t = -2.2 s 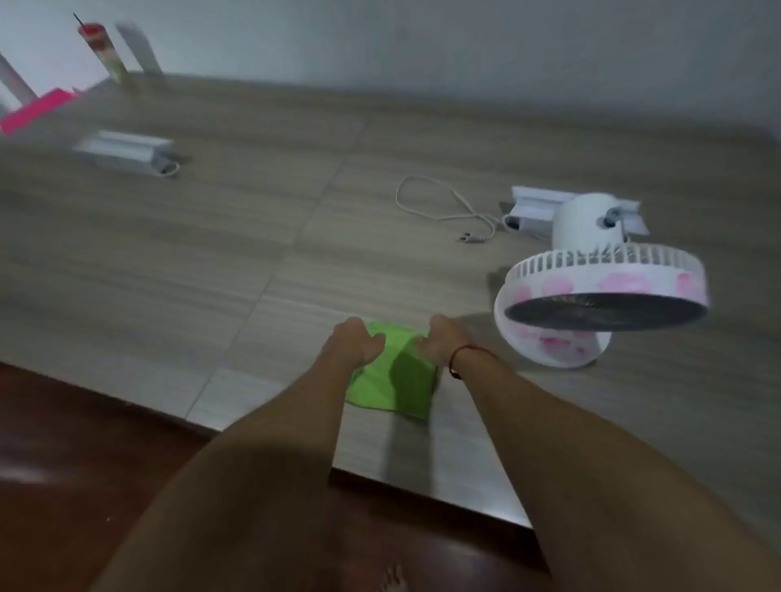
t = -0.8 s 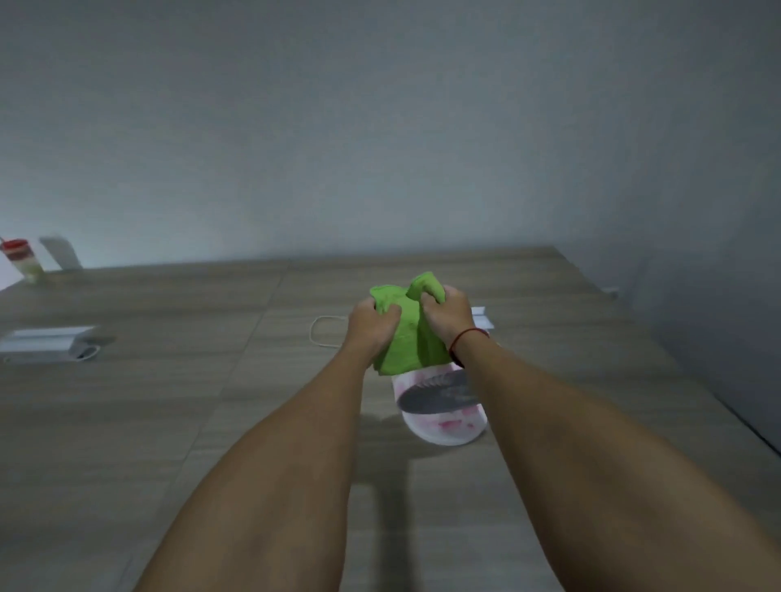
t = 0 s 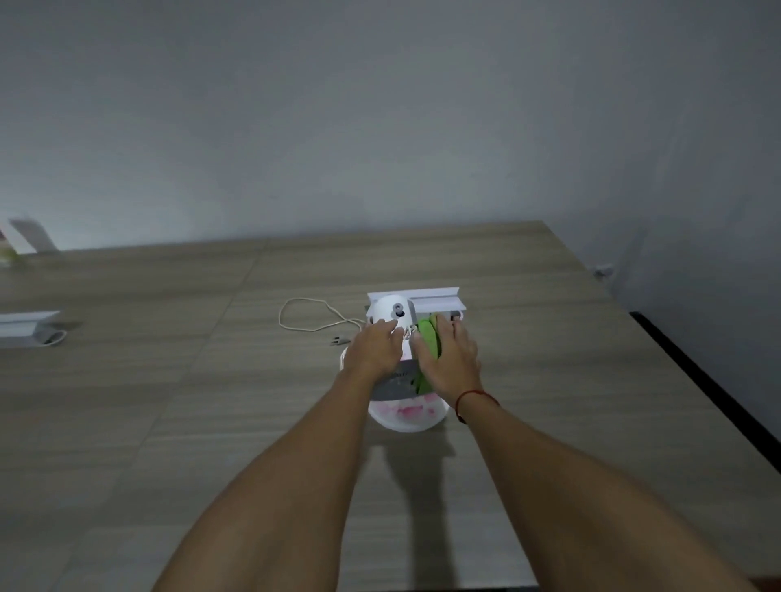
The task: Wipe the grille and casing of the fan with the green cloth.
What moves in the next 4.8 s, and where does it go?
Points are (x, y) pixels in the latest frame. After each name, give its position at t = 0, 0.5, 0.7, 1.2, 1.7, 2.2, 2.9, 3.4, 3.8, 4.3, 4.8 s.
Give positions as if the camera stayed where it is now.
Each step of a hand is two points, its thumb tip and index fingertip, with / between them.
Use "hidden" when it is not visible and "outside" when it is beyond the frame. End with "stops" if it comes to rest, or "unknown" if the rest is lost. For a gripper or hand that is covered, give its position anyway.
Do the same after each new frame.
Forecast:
green cloth: (426, 348) (440, 356) (436, 342) (445, 381) (434, 340) (449, 372) (422, 337) (423, 327) (390, 312) (401, 337) (395, 329)
white desk fan: (400, 363) (400, 350) (397, 351) (399, 348) (401, 347) (402, 348) (401, 347) (404, 351) (404, 351) (404, 351) (399, 342)
left hand: (397, 329)/(394, 325) (384, 319)/(383, 337) (384, 315)/(382, 333) (380, 314)/(383, 331) (381, 315)/(379, 325) (381, 316)/(382, 325) (392, 317)/(382, 310) (388, 302)/(389, 329) (377, 295)/(388, 306) (379, 301)/(370, 289) (424, 332)/(405, 307)
right hand: (419, 337)/(434, 322) (450, 330)/(445, 323) (419, 326)/(427, 305) (459, 340)/(443, 348) (417, 328)/(422, 304) (461, 335)/(446, 347) (436, 318)/(429, 326) (440, 294)/(430, 311) (392, 273)/(385, 284) (427, 306)/(420, 307) (434, 318)/(421, 316)

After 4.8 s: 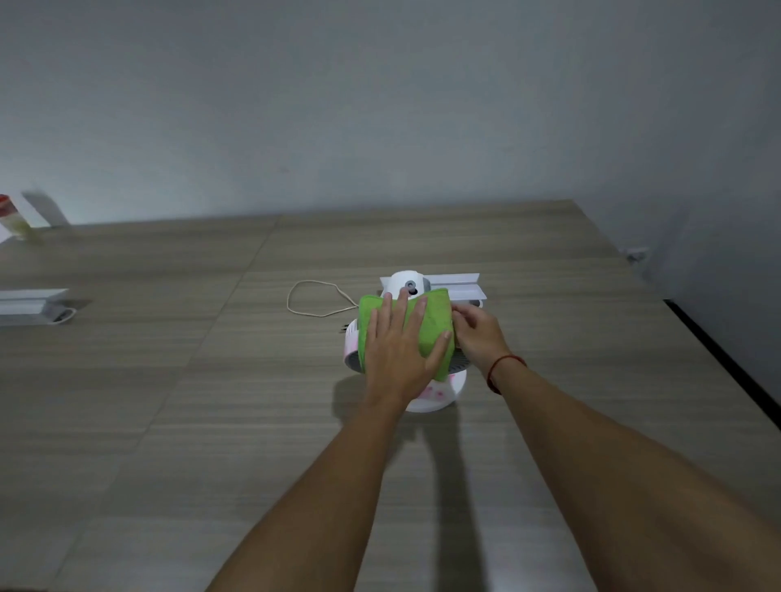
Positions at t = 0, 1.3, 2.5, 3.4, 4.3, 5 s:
green cloth: (409, 327) (374, 332) (390, 313) (367, 322) (446, 323) (418, 321)
white desk fan: (412, 342) (420, 329) (416, 323) (416, 321) (416, 325) (413, 319)
left hand: (442, 333)/(421, 302) (357, 320)/(365, 330) (398, 302)/(388, 286) (364, 308)/(373, 315) (390, 301)/(387, 293) (391, 299)/(390, 289)
right hand: (453, 315)/(438, 311) (458, 299)/(446, 314) (427, 292)/(441, 316) (437, 278)/(436, 302) (474, 303)/(474, 307) (413, 291)/(410, 275)

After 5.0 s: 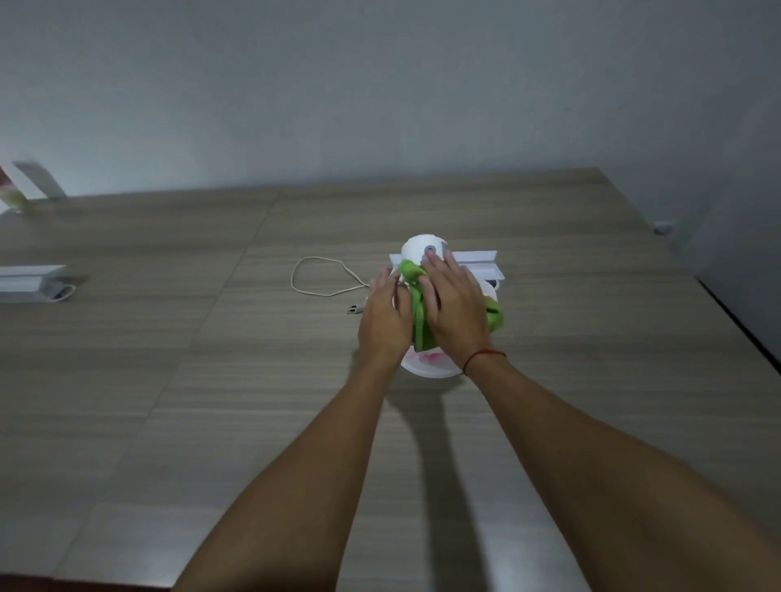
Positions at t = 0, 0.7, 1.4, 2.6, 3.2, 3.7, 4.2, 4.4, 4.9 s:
green cloth: (433, 309) (440, 286) (475, 318) (447, 290) (408, 281) (389, 314) (377, 295) (376, 327) (389, 286)
left hand: (403, 284)/(402, 272) (393, 276)/(394, 265) (386, 271)/(386, 262) (416, 264)/(407, 267) (456, 290)/(420, 252) (358, 283)/(365, 273) (379, 257)/(386, 264) (352, 280)/(376, 305) (437, 267)/(422, 246)
right hand: (428, 276)/(425, 257) (450, 255)/(443, 253) (488, 285)/(472, 290) (461, 262)/(460, 271) (458, 268)/(446, 269) (463, 268)/(450, 271) (465, 263)/(454, 271) (467, 262)/(457, 269) (465, 262)/(448, 272)

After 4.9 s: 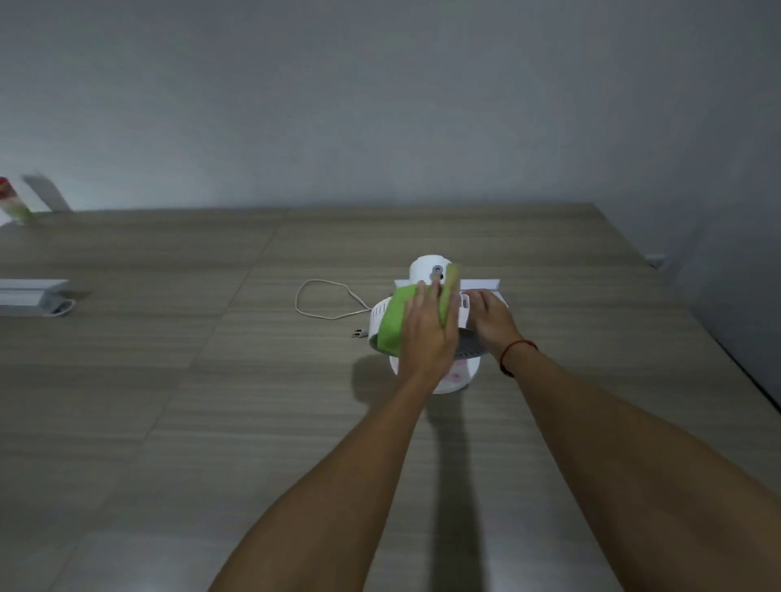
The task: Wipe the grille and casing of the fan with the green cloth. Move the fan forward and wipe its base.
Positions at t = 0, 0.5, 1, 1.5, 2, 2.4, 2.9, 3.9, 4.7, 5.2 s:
green cloth: (405, 315) (441, 322) (433, 374) (420, 453) (422, 480) (431, 496) (431, 496) (431, 496) (431, 496) (439, 512)
white desk fan: (434, 326) (434, 320) (434, 320) (434, 320) (434, 320) (434, 320) (434, 316) (437, 380) (447, 499) (446, 499)
left hand: (452, 298)/(435, 276) (426, 306)/(392, 305) (403, 363)/(413, 371) (404, 448)/(382, 427) (407, 481)/(398, 450) (385, 429)/(377, 429) (393, 361)/(388, 350) (387, 431)/(381, 405) (379, 538)/(374, 535) outside/(414, 576)
right hand: (476, 292)/(459, 301) (445, 314)/(461, 317) (455, 356)/(453, 359) (438, 440)/(449, 418) (442, 490)/(444, 476) (465, 432)/(470, 412) (472, 366)/(474, 356) (477, 431)/(482, 422) (510, 528)/(504, 536) (460, 579)/(471, 575)

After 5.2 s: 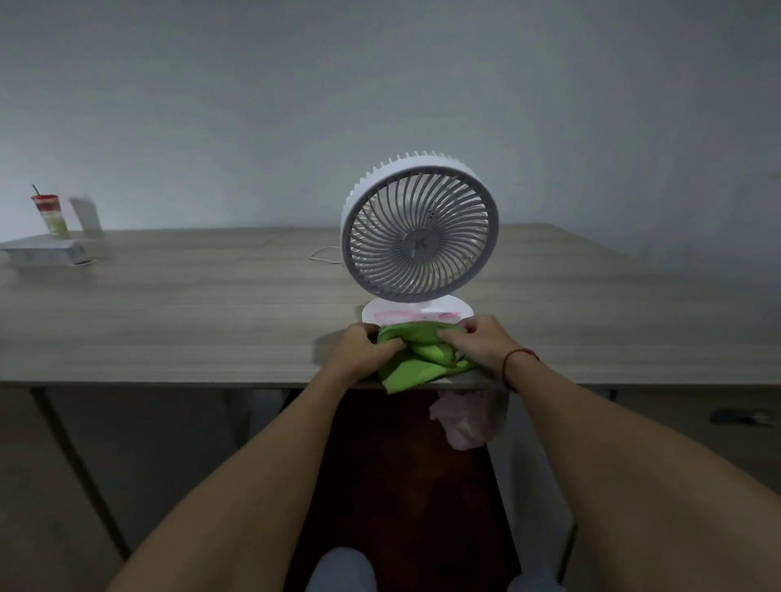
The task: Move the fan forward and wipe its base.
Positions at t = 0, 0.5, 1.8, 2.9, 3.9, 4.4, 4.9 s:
green cloth: (420, 353) (461, 334) (460, 337) (457, 327) (442, 327) (440, 319) (453, 321)
left hand: (403, 342)/(395, 343) (399, 308)/(384, 319) (411, 332)/(370, 305) (403, 326)/(369, 297) stops
right hand: (436, 334)/(446, 344) (490, 289)/(495, 291) (450, 311)/(450, 316) (434, 304)/(436, 316) (417, 320)/(418, 308) (408, 314)/(416, 318) (424, 309)/(429, 311)

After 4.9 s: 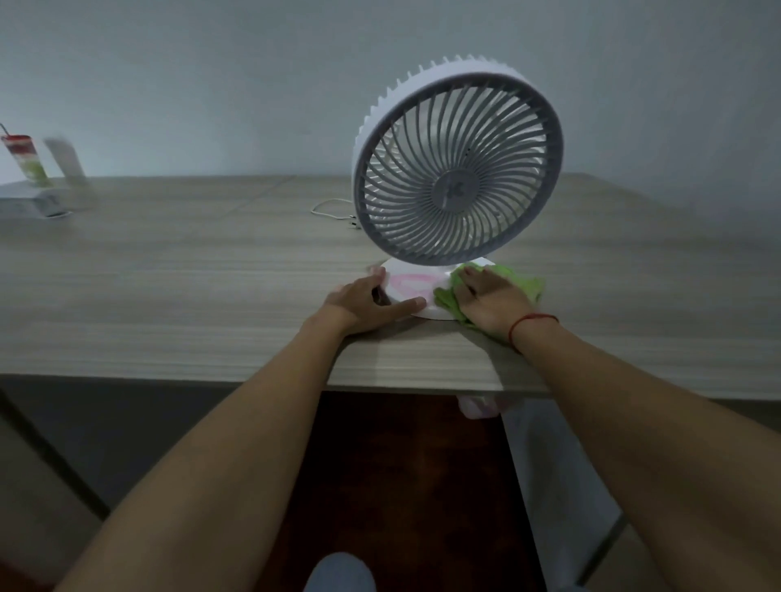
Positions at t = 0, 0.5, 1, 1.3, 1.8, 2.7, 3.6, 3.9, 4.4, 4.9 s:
green cloth: (483, 294) (488, 301) (480, 306) (476, 288) (482, 289) (469, 303) (464, 317) (446, 307) (423, 306) (389, 287)
white desk fan: (455, 192) (456, 192) (450, 190) (449, 190) (451, 188) (451, 189) (452, 188) (452, 188) (450, 189) (438, 190)
left hand: (422, 304)/(379, 269) (423, 304)/(382, 271) (419, 304)/(380, 269) (418, 303)/(381, 268) (418, 300)/(384, 265) (419, 293)/(385, 271) (437, 289)/(433, 293) (407, 272)/(397, 275) (458, 298)/(448, 277) (438, 281)/(401, 261)
right hand: (454, 284)/(458, 284) (470, 287)/(469, 271) (473, 295)/(461, 279) (454, 280)/(454, 276) (452, 282)/(454, 278) (453, 304)/(439, 301) (479, 271)/(482, 278) (465, 263)/(466, 272) (483, 284)/(484, 282) (479, 290)/(480, 290)

